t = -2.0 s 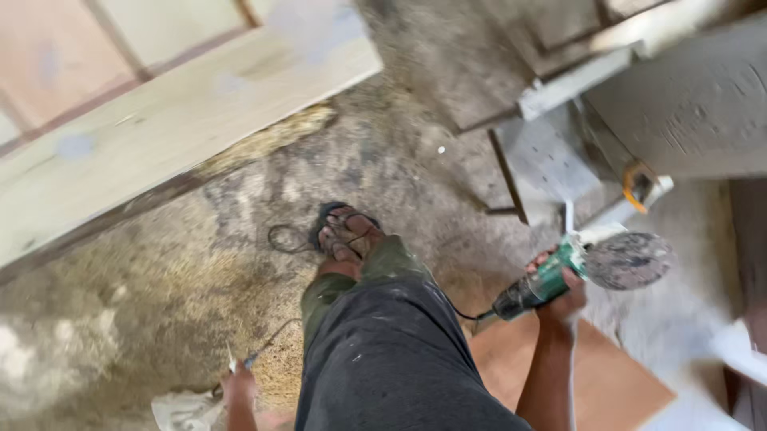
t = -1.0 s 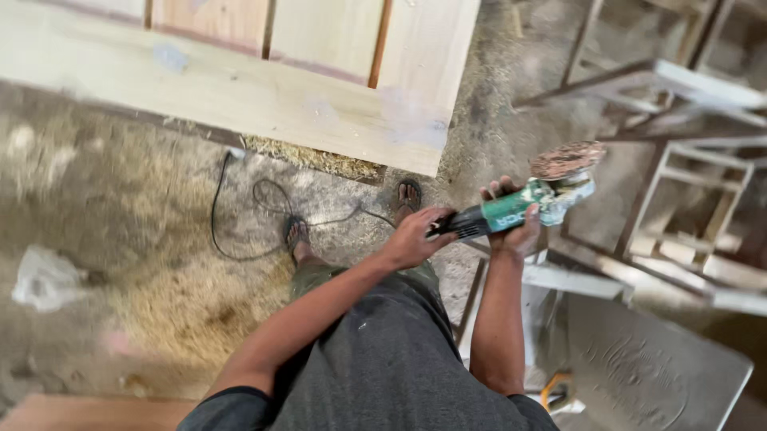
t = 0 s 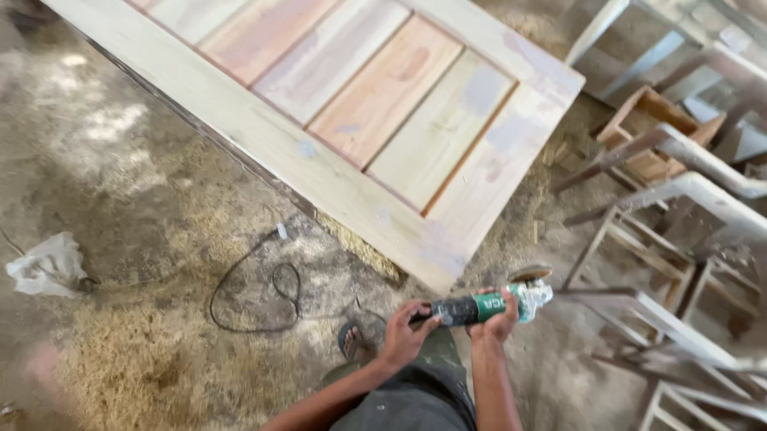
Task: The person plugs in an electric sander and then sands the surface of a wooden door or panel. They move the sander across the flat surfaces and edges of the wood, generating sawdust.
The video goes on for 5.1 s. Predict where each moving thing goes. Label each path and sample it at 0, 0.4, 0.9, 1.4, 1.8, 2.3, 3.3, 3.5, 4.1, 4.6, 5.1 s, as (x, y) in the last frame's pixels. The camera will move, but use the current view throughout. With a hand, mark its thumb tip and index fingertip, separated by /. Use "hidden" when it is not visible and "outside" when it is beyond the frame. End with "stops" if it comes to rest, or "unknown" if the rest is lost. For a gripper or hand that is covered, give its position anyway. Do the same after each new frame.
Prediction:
green electric disc sander: (491, 305) (513, 249) (531, 201) (472, 227) (478, 203) (495, 174) (460, 253) (500, 238) (495, 217) (522, 207) (510, 202)
black power cord: (288, 305) (311, 272) (382, 318) (379, 233) (382, 211) (389, 211) (391, 210) (396, 213) stops
left hand: (436, 320)/(426, 309) (454, 299)/(443, 281) (344, 296)/(333, 306) (384, 216)/(370, 204) (396, 207)/(381, 195) (399, 205)/(386, 191) (402, 205)/(387, 192) (407, 206)/(392, 193) stops
right hand: (505, 290)/(499, 289) (523, 232)/(523, 232) (521, 215)/(540, 187) (472, 239)/(484, 208) (470, 218)/(501, 191) (488, 191)/(515, 168) (461, 268)/(482, 242) (495, 256)/(518, 232) (491, 233)/(519, 210) (516, 227)/(543, 202) (504, 215)/(531, 196)

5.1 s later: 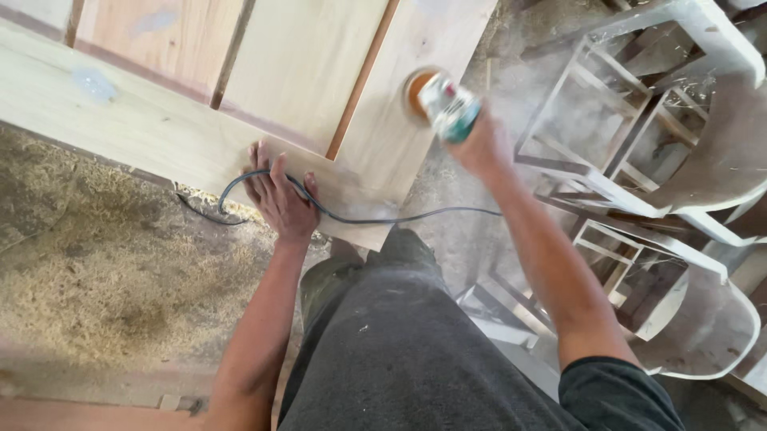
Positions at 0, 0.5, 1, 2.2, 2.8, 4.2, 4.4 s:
green electric disc sander: (451, 113) (469, 74) outside outside outside outside (420, 108)
black power cord: (296, 184) (302, 189) (364, 158) (338, 167) (330, 162) (338, 159) (337, 163)
left hand: (305, 168)/(281, 150) (303, 167)/(286, 159) (372, 143)/(350, 135) (349, 145)/(322, 144) (348, 149)/(317, 140) stops
right hand: (443, 135)/(479, 98) (464, 103)/(493, 63) outside outside (451, 40)/outside (472, 24)/outside (438, 133)/(453, 78)

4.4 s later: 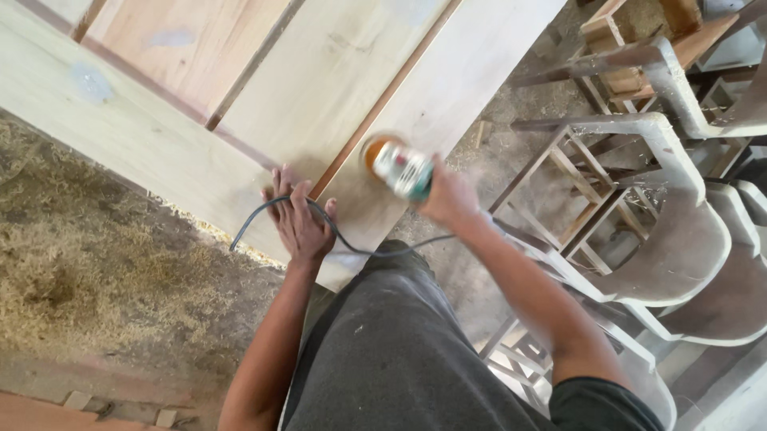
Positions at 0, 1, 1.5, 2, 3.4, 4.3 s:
green electric disc sander: (406, 172) (415, 212) (493, 121) (443, 199) (519, 92) outside
black power cord: (318, 208) (321, 212) (321, 207) (322, 204) (346, 193) (369, 174)
left hand: (330, 197)/(309, 182) (332, 196)/(309, 178) (331, 195)/(311, 178) (331, 195)/(310, 177) (363, 182)/(329, 150) (385, 169)/(358, 138)
right hand: (418, 199)/(442, 153) (422, 229)/(443, 195) (478, 150)/(511, 128) (440, 229)/(475, 194) (507, 116)/(541, 94) (517, 12)/outside

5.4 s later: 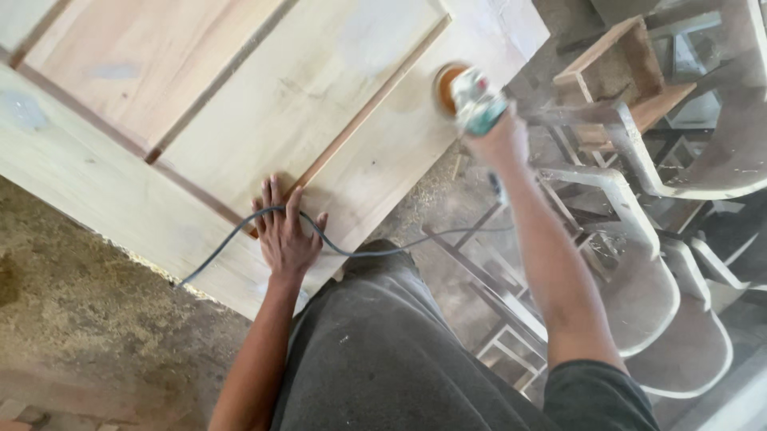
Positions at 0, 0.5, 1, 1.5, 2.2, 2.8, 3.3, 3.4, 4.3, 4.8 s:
green electric disc sander: (478, 105) (493, 42) (380, 185) (462, 92) (224, 187) (168, 164) (206, 192) (189, 174) (211, 191) (227, 206)
black power cord: (307, 218) (305, 219) (291, 232) (280, 225) (60, 322) (125, 311) (227, 410) outside (70, 277) (87, 193)
left hand: (323, 212)/(298, 187) (323, 212)/(295, 191) (310, 226)/(289, 209) (309, 228)/(285, 212) (58, 294)/(30, 273) (159, 352)/(152, 327) (208, 419)/(231, 418) outside (47, 259)/(44, 250) (130, 217)/(88, 178)
right hand: (459, 134)/(497, 109) (477, 75)/(511, 46) (392, 207)/(405, 166) (441, 114)/(471, 82) (216, 216)/(244, 184) (160, 187)/(196, 157) (193, 214)/(226, 194) (177, 204)/(214, 179) (199, 215)/(234, 196) (215, 229)/(249, 206)

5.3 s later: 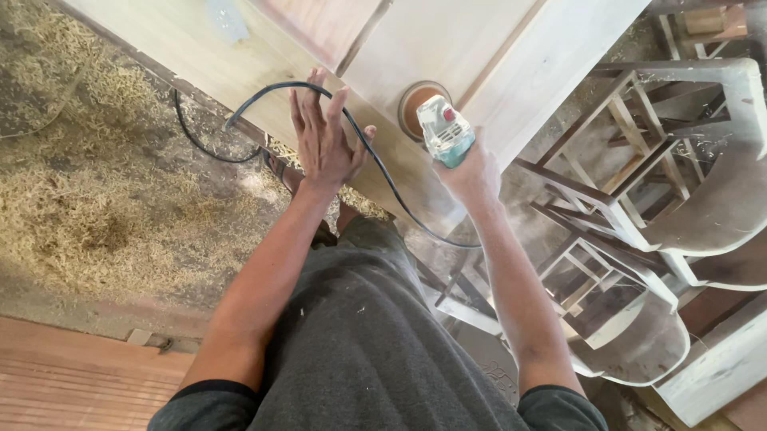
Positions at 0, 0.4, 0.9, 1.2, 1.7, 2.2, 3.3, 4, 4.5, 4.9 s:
green electric disc sander: (446, 134) (407, 99) (415, 99) (389, 60) outside outside (402, 12) outside (380, 21) outside
black power cord: (343, 110) (339, 107) (345, 101) (331, 99) (318, 51) (314, 42) (291, 46) (316, 42) (294, 37) (305, 44)
left hand: (372, 122)/(344, 86) (369, 126)/(344, 87) (375, 121)/(349, 84) (369, 118)/(340, 94) (351, 51)/(317, 41) (347, 49)/(312, 5) (330, 58)/(286, 3) (351, 45)/(310, 1) (336, 51)/outside (344, 51)/(302, 3)
right hand: (436, 160)/(467, 135) (401, 129)/(435, 101) (411, 130)/(442, 95) (395, 97)/(422, 56) outside outside (405, 52)/(439, 5) (453, 5)/outside (388, 63)/(420, 14) (410, 8)/outside

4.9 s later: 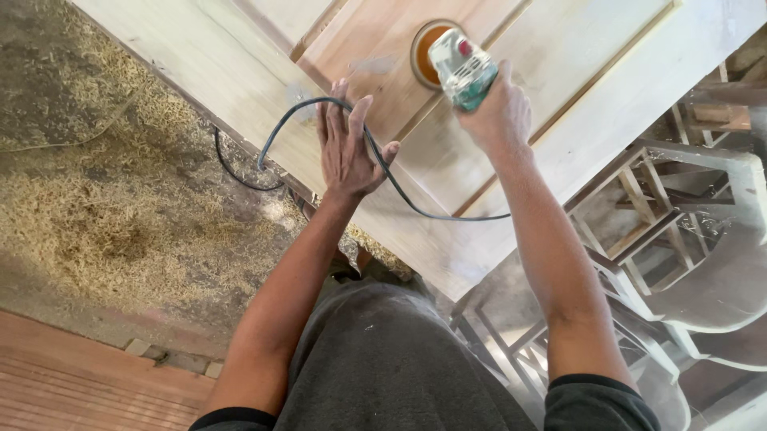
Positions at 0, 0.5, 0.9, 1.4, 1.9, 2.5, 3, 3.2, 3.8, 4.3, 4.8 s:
green electric disc sander: (464, 73) (429, 115) (526, 42) outside outside outside outside (663, 2) outside (666, 18) (613, 66)
black power cord: (366, 129) (367, 130) (381, 124) (391, 125) (396, 125) (398, 120) (402, 116) (403, 117) (399, 128) stops
left hand: (399, 139)/(368, 96) (399, 141)/(369, 95) (414, 136)/(383, 89) (417, 126)/(393, 86) (410, 123)/(392, 87) (402, 120)/(395, 98) (403, 116)/(394, 100) (398, 120)/(394, 101) (400, 121)/(386, 121) (416, 128)/(388, 116) (418, 124)/(386, 120)
right hand: (457, 104)/(493, 78) (429, 152)/(464, 116) (510, 75)/(550, 52) outside outside outside (622, 8)/outside (629, 37)/(676, 18) outside (633, 47)/(677, 33) (591, 95)/(627, 74)

